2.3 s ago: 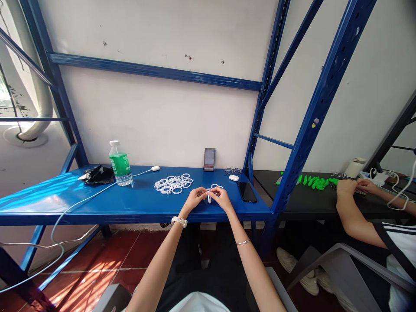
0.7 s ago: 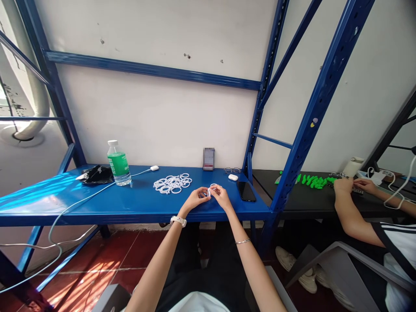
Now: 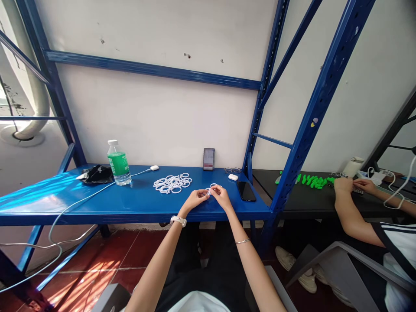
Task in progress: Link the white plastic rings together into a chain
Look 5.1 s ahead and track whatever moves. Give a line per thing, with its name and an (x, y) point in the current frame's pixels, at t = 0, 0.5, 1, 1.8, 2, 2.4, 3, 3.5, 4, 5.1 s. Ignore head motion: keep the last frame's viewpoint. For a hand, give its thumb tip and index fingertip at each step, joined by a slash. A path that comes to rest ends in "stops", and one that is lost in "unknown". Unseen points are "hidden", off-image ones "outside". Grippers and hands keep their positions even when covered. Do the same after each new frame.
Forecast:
left hand: (211, 195)/(211, 193) (211, 195)/(210, 192) (211, 194)/(210, 191) (205, 187)/(208, 195) (205, 187)/(208, 195) (206, 187)/(209, 193) (210, 193)/(209, 190) stops

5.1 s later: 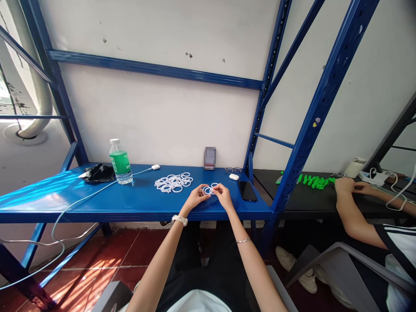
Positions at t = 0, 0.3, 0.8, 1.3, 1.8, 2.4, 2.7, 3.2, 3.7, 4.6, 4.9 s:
left hand: (212, 194)/(210, 187) (212, 194)/(210, 186) (212, 194)/(210, 186) (212, 194)/(210, 186) (211, 194)/(209, 186) (211, 193)/(208, 187) (208, 187)/(209, 190) (210, 190)/(210, 195) (211, 192)/(211, 197) (209, 188)/(210, 193) (209, 189)/(208, 196)

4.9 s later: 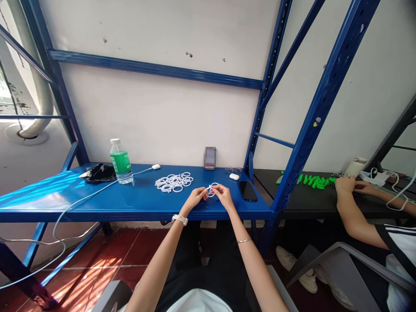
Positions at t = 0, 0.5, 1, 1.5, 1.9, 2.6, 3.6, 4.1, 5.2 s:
left hand: (210, 189)/(209, 196) (210, 190)/(209, 196) (210, 190)/(210, 197) (210, 190)/(209, 198) (211, 190)/(209, 198) (212, 193)/(209, 198) (211, 194)/(209, 186) stops

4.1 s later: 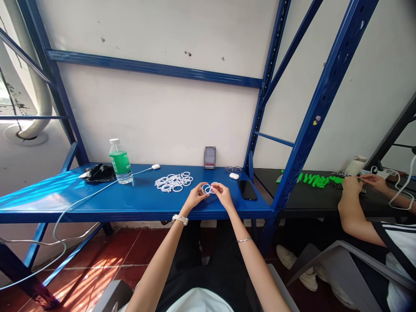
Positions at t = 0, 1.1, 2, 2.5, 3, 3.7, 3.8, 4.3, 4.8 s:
left hand: (211, 194)/(209, 185) (210, 194)/(209, 184) (211, 193)/(209, 186) (212, 193)/(209, 187) (211, 192)/(209, 190) (210, 189)/(210, 192) (211, 190)/(210, 192) (212, 193)/(210, 188) (208, 186)/(209, 196)

